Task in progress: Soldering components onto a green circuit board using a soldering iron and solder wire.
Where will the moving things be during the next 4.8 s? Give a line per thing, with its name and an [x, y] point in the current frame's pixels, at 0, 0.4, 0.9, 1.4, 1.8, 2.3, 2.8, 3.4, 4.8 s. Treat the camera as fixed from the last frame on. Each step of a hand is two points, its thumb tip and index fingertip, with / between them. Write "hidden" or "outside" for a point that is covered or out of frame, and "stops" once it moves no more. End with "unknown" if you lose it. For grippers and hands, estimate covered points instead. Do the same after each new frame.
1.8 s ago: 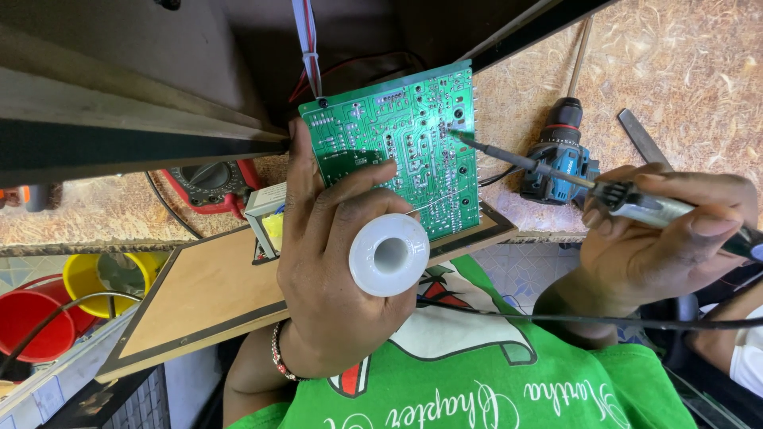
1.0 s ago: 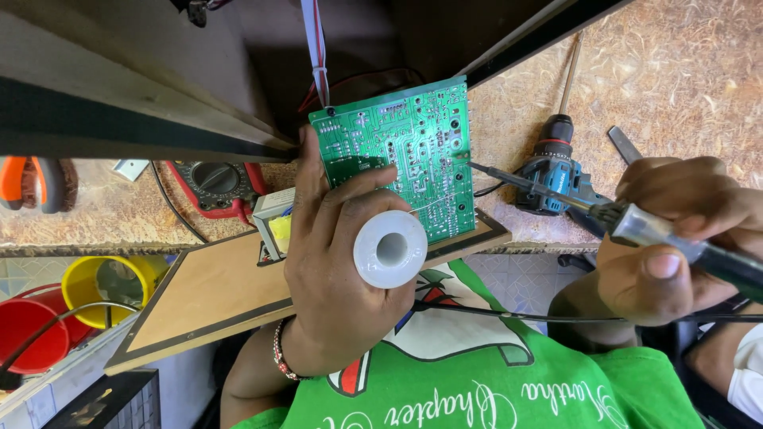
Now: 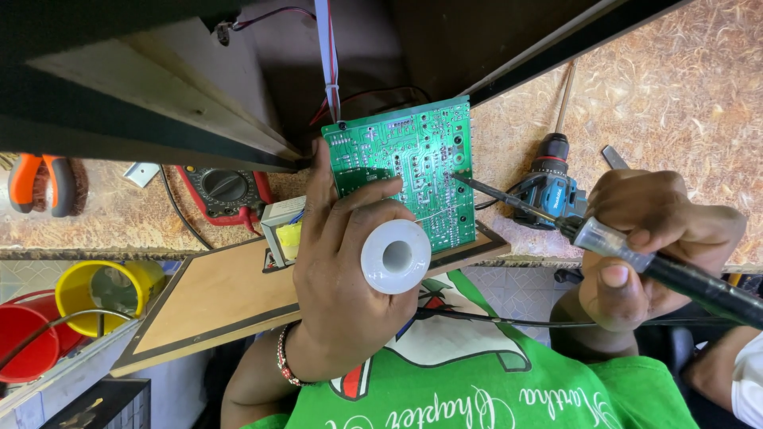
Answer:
soldering iron: [593, 235] [596, 233] [597, 232] [597, 233] [586, 242] [588, 238] [587, 240] [591, 237] [631, 259]
right hand: [613, 257]/[641, 237] [616, 256]/[649, 234] [616, 255]/[642, 238] [620, 254]/[656, 231] [607, 268]/[617, 263] [612, 267]/[625, 254] [614, 265]/[620, 257] [615, 258]/[642, 244] [651, 282]/[664, 280]

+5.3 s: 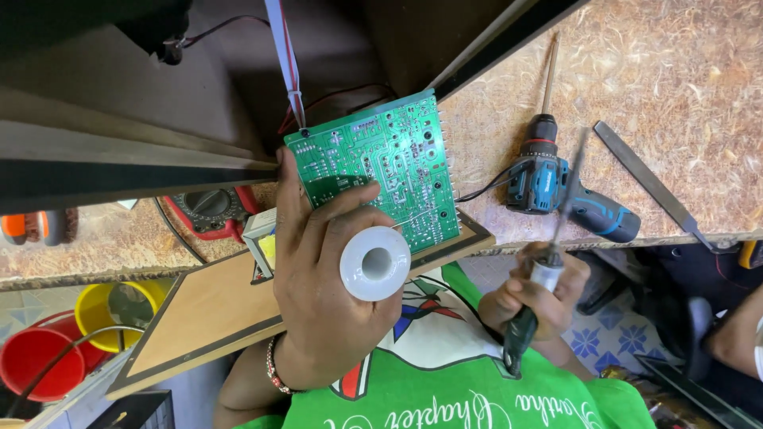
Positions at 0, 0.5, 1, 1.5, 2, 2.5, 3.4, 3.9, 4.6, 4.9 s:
soldering iron: [548, 269] [496, 252] [632, 246] [621, 211] [590, 188] [582, 183] [583, 184] [585, 191] [580, 189] [587, 187]
white spool of solder wire: [376, 263] [386, 259] [379, 262] [370, 262] [369, 257] [368, 253] [369, 254] [368, 253] [381, 238] [378, 244]
left hand: [398, 243]/[385, 223] [409, 244]/[397, 222] [401, 239]/[390, 222] [389, 241]/[381, 221] [382, 228]/[374, 216] [378, 222]/[372, 214] [375, 222]/[372, 215] [377, 221]/[371, 214] [388, 209]/[375, 200] [385, 209]/[372, 203]
right hand: [502, 278]/[511, 279] [479, 283]/[477, 285] [653, 318]/[664, 251] [684, 250]/[661, 216] [652, 176]/[627, 187] [637, 170]/[617, 179] [637, 171]/[616, 177] [643, 178]/[625, 178] [635, 180]/[605, 172] [642, 177]/[606, 173]

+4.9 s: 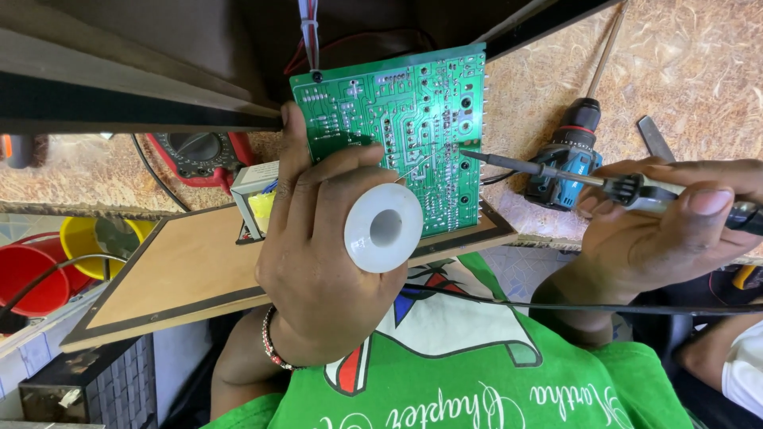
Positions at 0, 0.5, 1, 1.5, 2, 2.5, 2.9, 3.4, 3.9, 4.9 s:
soldering iron: [637, 193] [628, 189] [623, 187] [626, 188] [626, 187] [629, 193] [631, 197] [633, 197] [629, 207] [690, 169]
right hand: [716, 193]/[662, 179] [705, 198]/[651, 176] [695, 192]/[645, 176] [700, 199]/[646, 181] [700, 199]/[649, 181] [699, 207]/[649, 184] [698, 209]/[656, 189] [702, 208]/[653, 186] [700, 229]/[655, 194] [725, 193]/[670, 146]

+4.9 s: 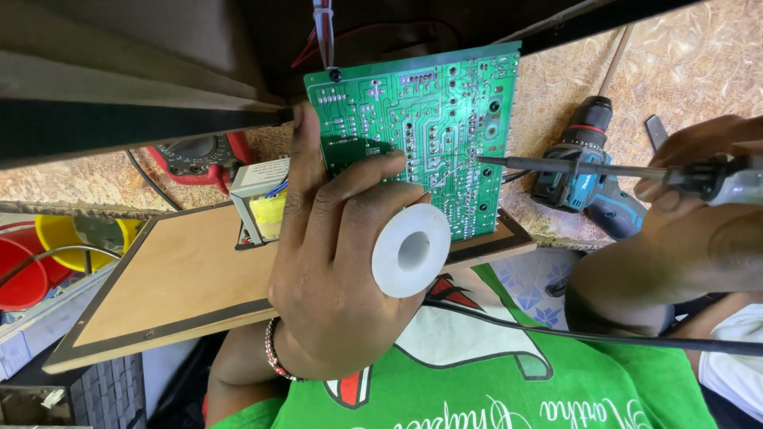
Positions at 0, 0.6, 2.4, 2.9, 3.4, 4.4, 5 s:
soldering iron: [711, 180] [697, 179] [695, 194] [715, 155] [707, 141] [705, 175] [706, 194]
right hand: [750, 208]/[688, 154] outside/[708, 146] outside/[685, 190] [747, 185]/[678, 162] [724, 118]/[664, 147] [760, 164]/[680, 165] outside/[694, 176]

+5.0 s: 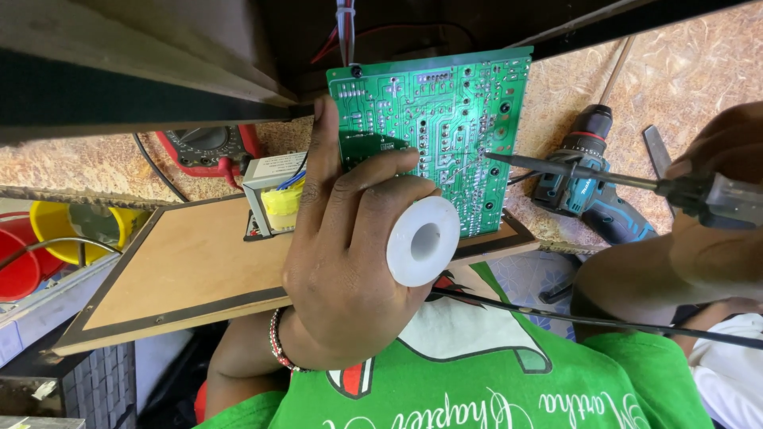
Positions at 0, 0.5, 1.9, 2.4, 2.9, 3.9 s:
soldering iron: [705, 197] [703, 183] [682, 213] [685, 216] [698, 228] [688, 211]
left hand: [439, 198]/[428, 188] [444, 198]/[429, 189] [439, 176]/[423, 168] [435, 170]/[423, 174] [434, 163]/[425, 172] [462, 206]/[441, 180]
right hand: outside/[693, 180] [733, 191]/[674, 183] [745, 251]/[653, 231] [732, 263]/[651, 241] [756, 253]/[705, 239] outside/[740, 203]

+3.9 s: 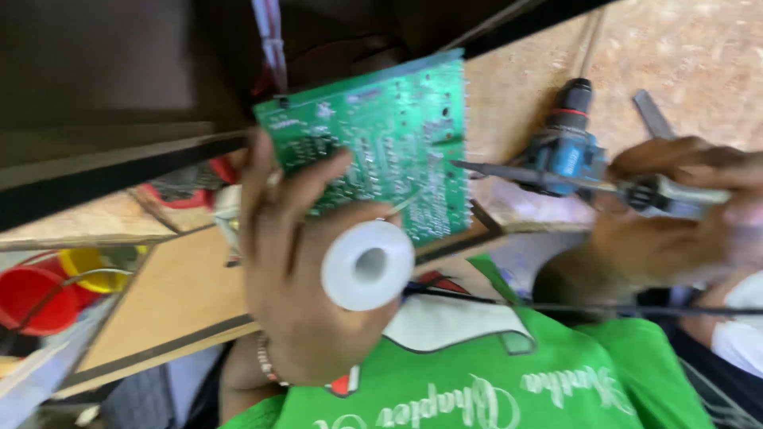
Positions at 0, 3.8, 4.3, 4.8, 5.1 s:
soldering iron: [656, 195] outside outside outside [699, 242]
white spool of solder wire: [368, 265] hidden hidden [354, 346] [380, 285]
right hand: [738, 204]/[706, 184] outside outside outside/[744, 241] outside/[741, 237]

